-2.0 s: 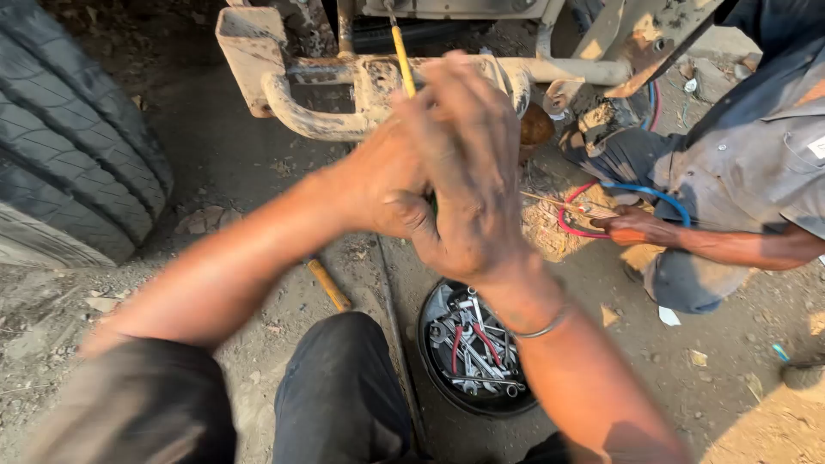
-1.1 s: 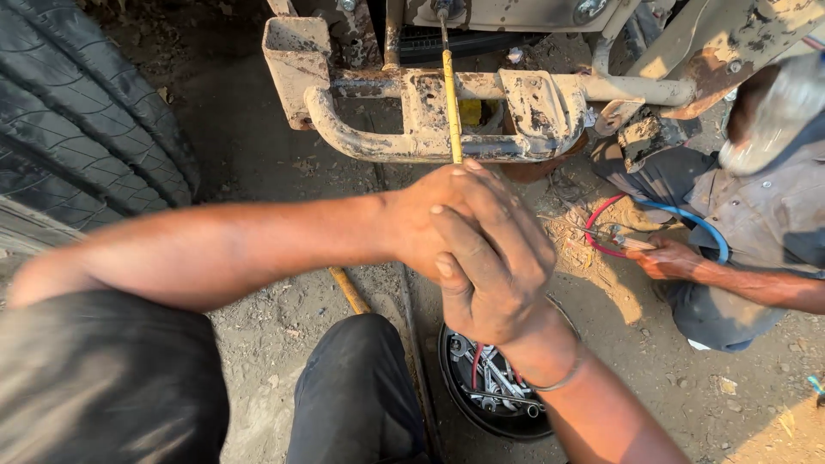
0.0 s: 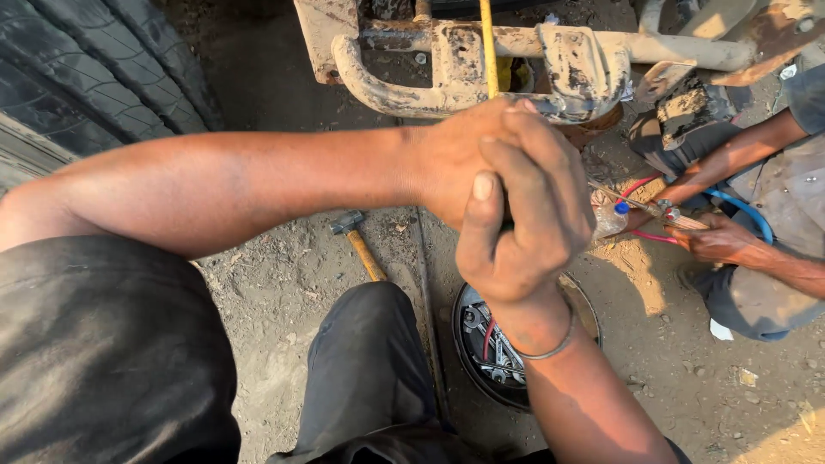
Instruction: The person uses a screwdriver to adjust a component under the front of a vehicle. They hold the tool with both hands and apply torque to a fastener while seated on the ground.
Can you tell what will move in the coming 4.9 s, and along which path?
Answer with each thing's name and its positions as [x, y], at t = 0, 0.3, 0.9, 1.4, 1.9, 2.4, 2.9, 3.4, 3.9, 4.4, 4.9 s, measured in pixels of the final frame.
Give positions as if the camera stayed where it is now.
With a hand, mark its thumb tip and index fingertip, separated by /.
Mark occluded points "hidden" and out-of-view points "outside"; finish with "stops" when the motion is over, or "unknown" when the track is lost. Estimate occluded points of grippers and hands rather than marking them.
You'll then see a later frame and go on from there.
screwdriver with green handle and yellow shaft: [492, 77] [481, 76] [492, 56] [492, 103] [492, 61] [494, 51] [481, 88] [489, 54] [478, 59] [486, 77] [470, 86]
left hand: [518, 221]/[516, 187] [567, 214]/[558, 172] [532, 223]/[565, 182] [539, 257]/[554, 221] [564, 201]/[566, 159] [505, 213]/[515, 178] [534, 234]/[539, 197] [539, 151]/[540, 118] [456, 107]/[443, 55] [389, 66]/[412, 89] [344, 45]/[358, 46]
right hand: [484, 167]/[493, 134] [439, 235]/[443, 196] [511, 191]/[582, 77] [479, 195]/[495, 158] [441, 214]/[436, 132] [544, 141]/[552, 89] [440, 194]/[462, 155] [433, 172]/[444, 121] [459, 138]/[466, 110] [460, 155]/[468, 136] [431, 188]/[438, 168]

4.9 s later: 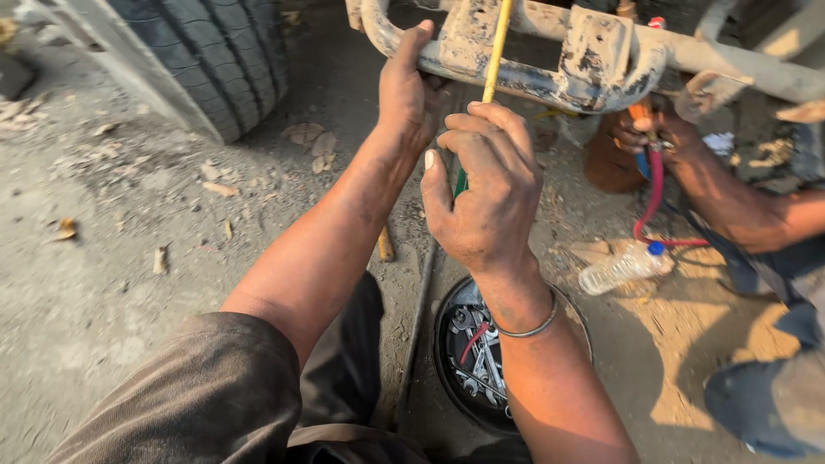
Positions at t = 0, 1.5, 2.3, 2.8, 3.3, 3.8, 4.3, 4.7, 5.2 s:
screwdriver with green handle and yellow shaft: [491, 80] [541, 115] [503, 98] [511, 103] [512, 109] [502, 79] [514, 98] [513, 103] [511, 106]
left hand: [421, 27]/[434, 32] [495, 83]/[502, 89] [501, 95]/[509, 98] [498, 96]/[507, 100] [496, 94]/[504, 100] [499, 89]/[508, 94] [499, 89]/[508, 90] [496, 89]/[503, 95] [496, 90]/[505, 97]
right hand: [437, 155]/[447, 141] [541, 174]/[553, 172] [486, 165]/[505, 147] [487, 159]/[517, 145] [496, 163]/[511, 148] [491, 147]/[504, 139] [505, 169]/[510, 154] [500, 171]/[506, 160] [497, 172]/[503, 156]

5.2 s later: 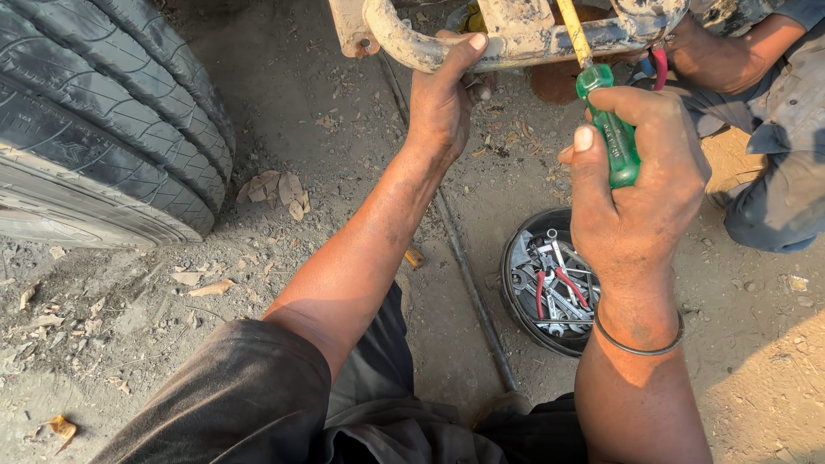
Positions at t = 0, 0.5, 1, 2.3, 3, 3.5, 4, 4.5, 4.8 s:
screwdriver with green handle and yellow shaft: [580, 45] [576, 44] [575, 44] [581, 49] [589, 49] [598, 51] [586, 55] [624, 11] [577, 65]
left hand: [475, 47]/[478, 50] [472, 49]/[476, 54] [474, 49]/[478, 51] [478, 53]/[483, 55] [476, 41]/[488, 30] [483, 40]/[495, 29] [489, 43]/[498, 30] [478, 40]/[488, 34] [559, 39]/[597, 49]
right hand: [593, 128]/[597, 106] [589, 126]/[595, 107] [591, 127]/[597, 109] [600, 128]/[602, 111] [608, 134]/[640, 90] [598, 102]/[648, 111] [628, 85]/[598, 124] [611, 87]/[658, 103] [595, 99]/[592, 133]

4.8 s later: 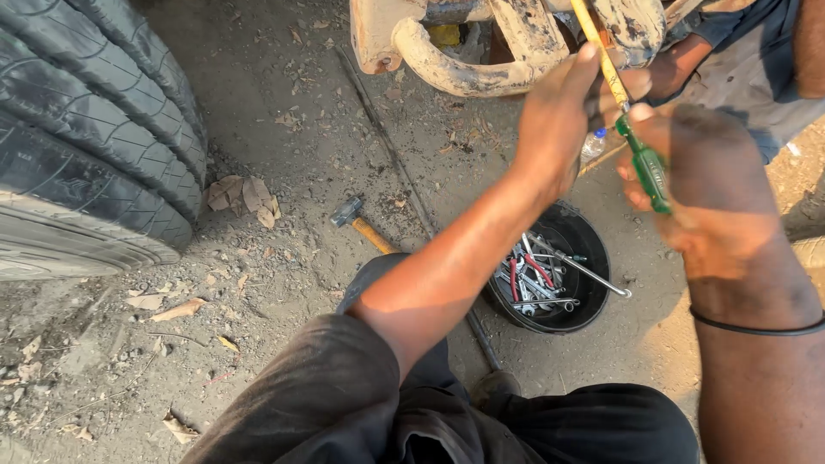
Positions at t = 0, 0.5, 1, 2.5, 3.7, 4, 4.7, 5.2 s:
screwdriver with green handle and yellow shaft: [612, 80] [610, 92] [597, 112] [592, 90] [594, 106] [602, 117] [596, 72] [543, 10]
left hand: [590, 53]/[622, 63] [587, 57]/[620, 59] [576, 74]/[607, 75] [578, 54]/[611, 62] [580, 43]/[591, 84] [567, 39]/[583, 102] [567, 24]/[613, 29] outside/[559, 5]
right hand: [640, 115]/[631, 145] [620, 148]/[623, 181] [611, 148]/[595, 185] [634, 136]/[604, 168] [639, 159]/[606, 185] [627, 185]/[629, 196] [638, 110]/[609, 141] [567, 80]/[561, 121]

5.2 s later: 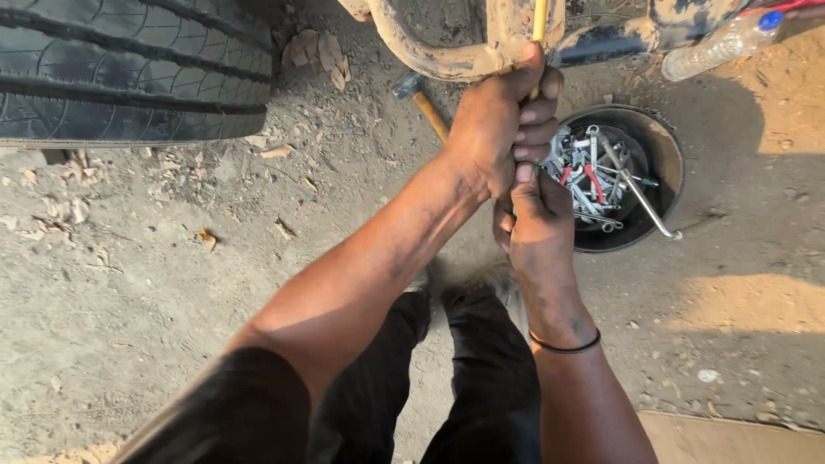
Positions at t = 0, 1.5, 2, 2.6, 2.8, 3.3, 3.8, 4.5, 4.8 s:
screwdriver with green handle and yellow shaft: [534, 93] [561, 108] [570, 111] [576, 116] [566, 110] [549, 124] [572, 139] [524, 126] [547, 123]
left hand: [531, 51]/[545, 97] [552, 77]/[564, 125] [565, 69]/[593, 91] [562, 59]/[569, 112] [552, 63]/[576, 107] [548, 53]/[563, 101] [563, 81]/[563, 115] [527, 48]/[523, 86] [543, 59]/[546, 111]
right hand: [527, 168]/[509, 199] [540, 166]/[544, 182] [586, 162]/[576, 177] [563, 169]/[554, 189] [582, 164]/[543, 187] [567, 170]/[550, 184] [552, 178]/[551, 201] [537, 164]/[520, 185] [549, 171]/[534, 214]

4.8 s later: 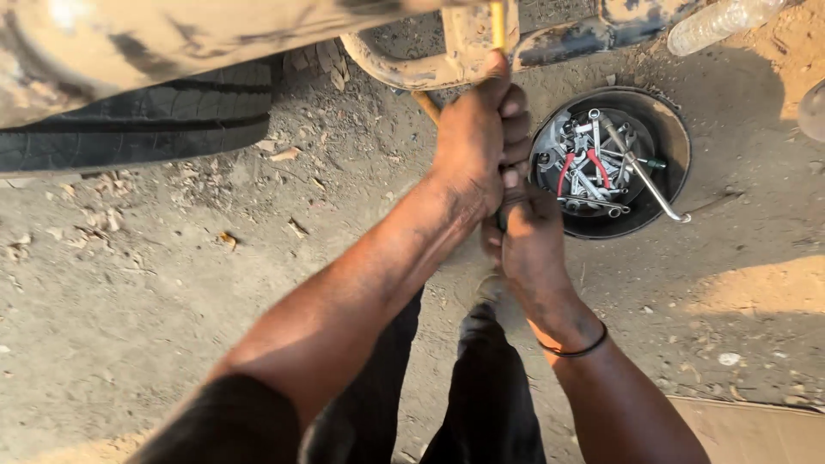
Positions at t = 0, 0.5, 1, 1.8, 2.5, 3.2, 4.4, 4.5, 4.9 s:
screwdriver with green handle and yellow shaft: [501, 122] [503, 115] [509, 113] [549, 112] [558, 98] [518, 111] [462, 133] [458, 139] [479, 137]
left hand: [490, 53]/[494, 113] [490, 39]/[523, 85] [528, 119]/[521, 149] [545, 50]/[575, 74] [568, 131]/[559, 154] [557, 175]/[510, 166] [446, 163]/[482, 185] [433, 161]/[467, 184] [478, 129]/[495, 136]
right hand: [511, 171]/[498, 218] [523, 162]/[497, 187] [537, 145]/[508, 172] [562, 188]/[553, 219] [567, 186]/[552, 206] [521, 158]/[507, 195] [450, 186]/[447, 195] [444, 191]/[447, 204] [501, 171]/[469, 211]

